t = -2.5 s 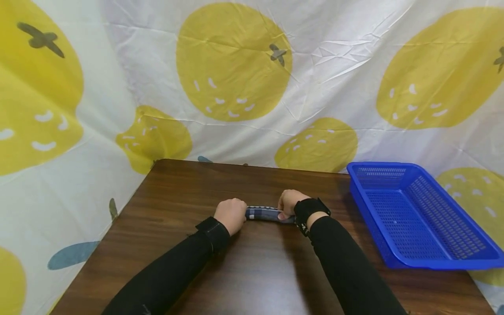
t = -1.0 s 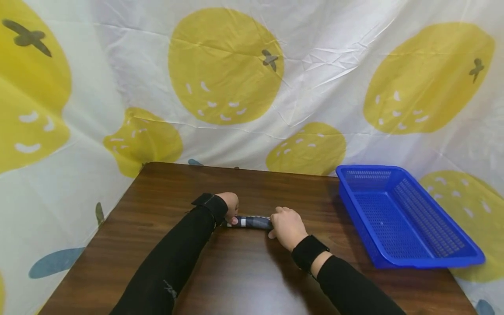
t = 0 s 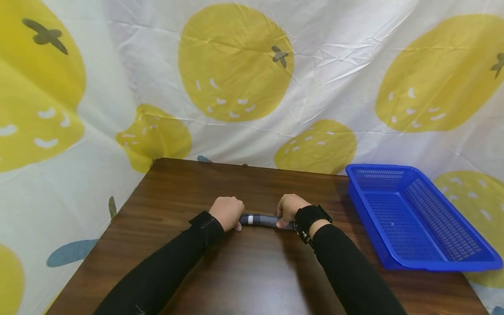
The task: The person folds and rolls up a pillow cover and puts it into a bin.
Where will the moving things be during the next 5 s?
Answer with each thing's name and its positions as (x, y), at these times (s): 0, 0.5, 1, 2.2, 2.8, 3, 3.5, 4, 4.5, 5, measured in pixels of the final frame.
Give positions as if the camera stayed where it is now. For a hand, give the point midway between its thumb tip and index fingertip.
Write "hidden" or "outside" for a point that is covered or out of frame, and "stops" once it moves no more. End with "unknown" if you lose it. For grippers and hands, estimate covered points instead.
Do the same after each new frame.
left hand: (235, 217) (236, 216) (236, 211) (239, 212) (241, 210) (242, 212) (241, 209) (244, 211) (244, 218) (239, 208)
right hand: (273, 218) (273, 217) (273, 216) (271, 214) (274, 212) (274, 214) (277, 214) (275, 213) (263, 217) (270, 217)

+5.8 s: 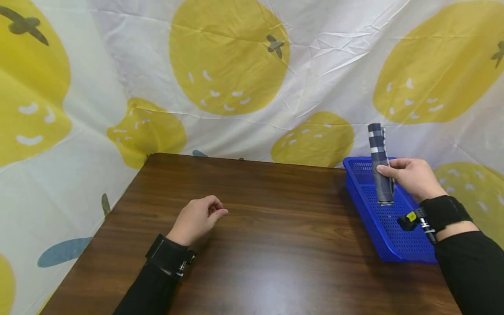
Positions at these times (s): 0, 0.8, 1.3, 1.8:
gray plaid pillow cover: (380, 164) (383, 203) hidden hidden
right hand: (366, 166) (368, 201) (363, 219) unknown

